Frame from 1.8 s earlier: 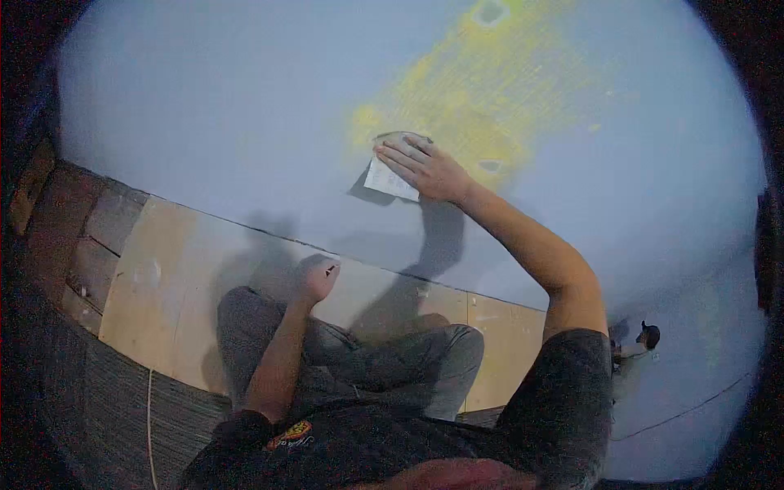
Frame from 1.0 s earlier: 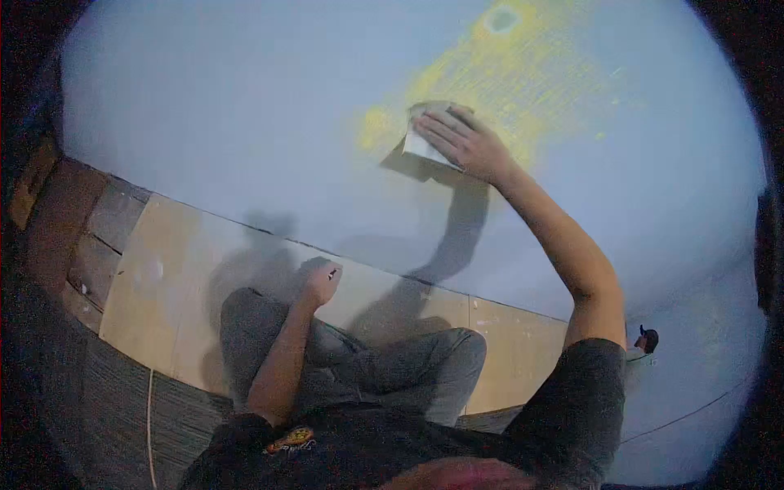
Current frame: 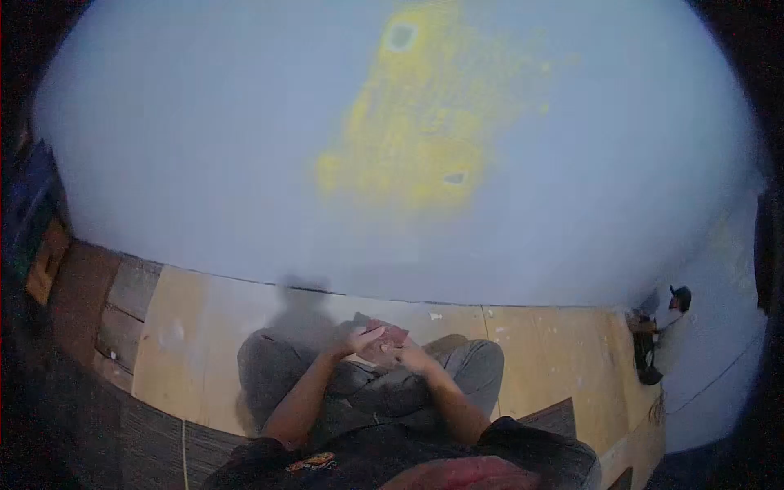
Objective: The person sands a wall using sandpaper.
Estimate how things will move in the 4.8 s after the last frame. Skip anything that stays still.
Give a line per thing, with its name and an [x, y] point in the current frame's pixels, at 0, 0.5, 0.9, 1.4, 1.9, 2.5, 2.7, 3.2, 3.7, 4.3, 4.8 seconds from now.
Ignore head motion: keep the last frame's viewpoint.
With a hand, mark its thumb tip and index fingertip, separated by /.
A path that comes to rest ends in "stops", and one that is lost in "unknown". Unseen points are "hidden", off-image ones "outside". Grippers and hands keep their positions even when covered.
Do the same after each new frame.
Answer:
folded sandpaper sheet: [381, 339] [383, 262] [448, 56] [425, 108] [395, 208] [454, 168] [366, 203] [395, 333] [385, 328] [513, 108] [470, 135]
left hand: [380, 332]/[378, 333] [384, 275]/[384, 259] [468, 87]/[483, 54] [446, 128]/[450, 97] [415, 214]/[411, 187] [456, 189]/[471, 158] [374, 230]/[388, 197] [393, 336]/[388, 331] [365, 320]/[365, 312] [326, 325]/[322, 319] [333, 329]/[328, 323]
right hand: [382, 352]/[379, 332] [379, 345]/[378, 338] [377, 358]/[377, 344] [379, 357]/[380, 346] [381, 361]/[378, 346] [368, 366]/[365, 353] [377, 362]/[374, 348] [392, 345]/[394, 318] [386, 336]/[381, 321] [491, 121]/[500, 87] [479, 148]/[453, 126]

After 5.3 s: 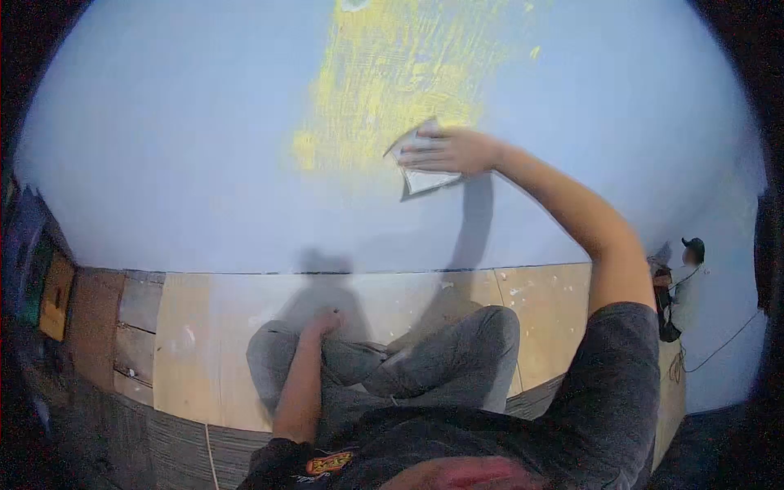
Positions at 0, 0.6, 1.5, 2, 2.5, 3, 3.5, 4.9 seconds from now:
folded sandpaper sheet: [426, 159] [408, 131] outside [426, 19] [428, 227] [435, 286] [419, 266] outside
left hand: [343, 315]/[336, 311] [339, 320]/[335, 319] [345, 313]/[339, 313] [342, 311]/[336, 312] [343, 312]/[340, 311] [387, 300]/[390, 294] [379, 302]/[379, 302] [388, 306]/[385, 304]
right hand: [441, 166]/[407, 165] [429, 142]/[389, 138] outside [451, 31]/[405, 10] [444, 236]/[421, 221] [453, 276]/[439, 267] [413, 282]/[405, 254] [479, 1]/outside

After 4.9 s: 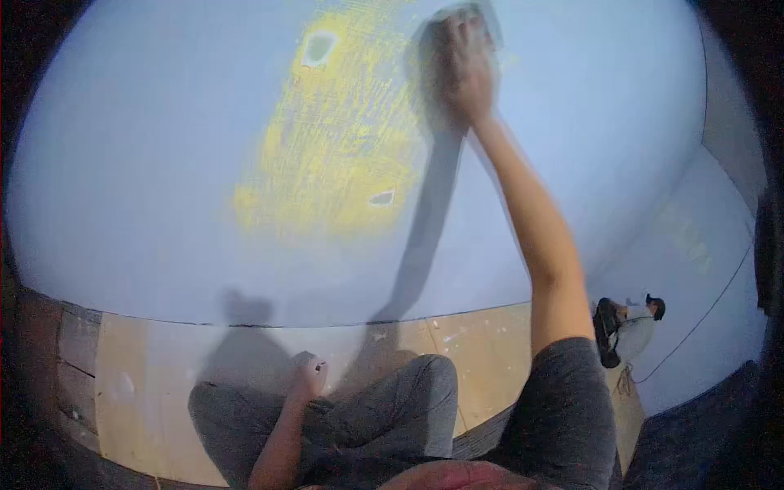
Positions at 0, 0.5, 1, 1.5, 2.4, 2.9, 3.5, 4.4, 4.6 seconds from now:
folded sandpaper sheet: [466, 39] outside [420, 117] [376, 151] [393, 205] [428, 70] [335, 360] [501, 3] [513, 41]
left hand: [326, 365]/[323, 362] [328, 369]/[322, 366] [329, 375]/[324, 372] [330, 376]/[324, 373] [329, 384]/[323, 382] [331, 385]/[327, 380] [308, 362]/[307, 356] [529, 24]/outside [542, 55]/[555, 32]
right hand: [450, 59]/[448, 23] [520, 5]/outside [443, 118]/[403, 117] [394, 168]/[363, 144] [415, 207]/[381, 196] [423, 97]/[419, 58] [341, 365]/[335, 359] [366, 361]/[363, 352] [368, 364]/[364, 351]

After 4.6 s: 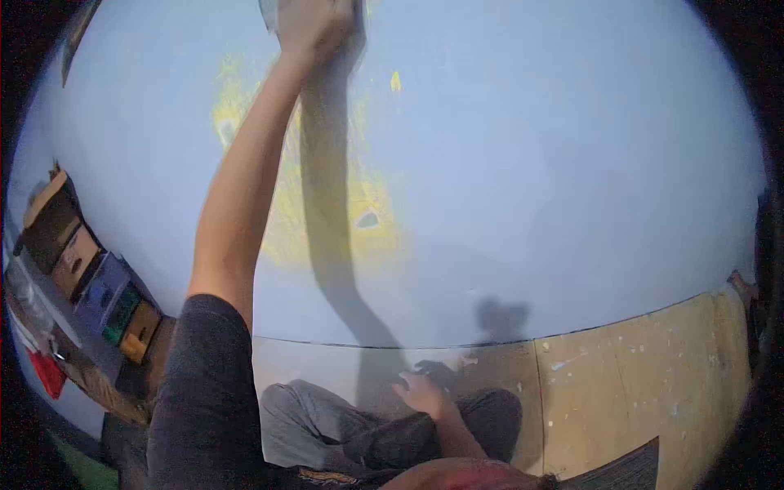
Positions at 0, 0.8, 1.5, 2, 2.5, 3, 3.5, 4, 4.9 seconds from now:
folded sandpaper sheet: [306, 12] hidden hidden [355, 236] [351, 252] [346, 269] [380, 363] [373, 357] [315, 38]

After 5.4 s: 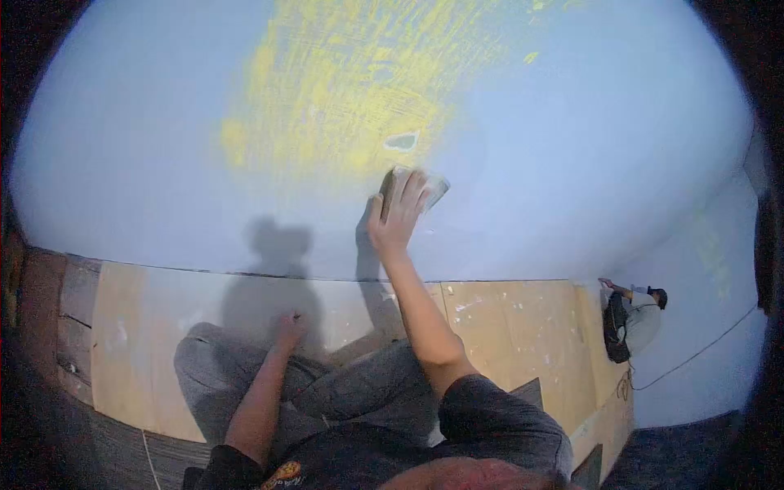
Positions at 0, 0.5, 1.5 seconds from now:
folded sandpaper sheet: [414, 190] [452, 138] [554, 3]
right hand: [381, 196]/[408, 170] outside outside

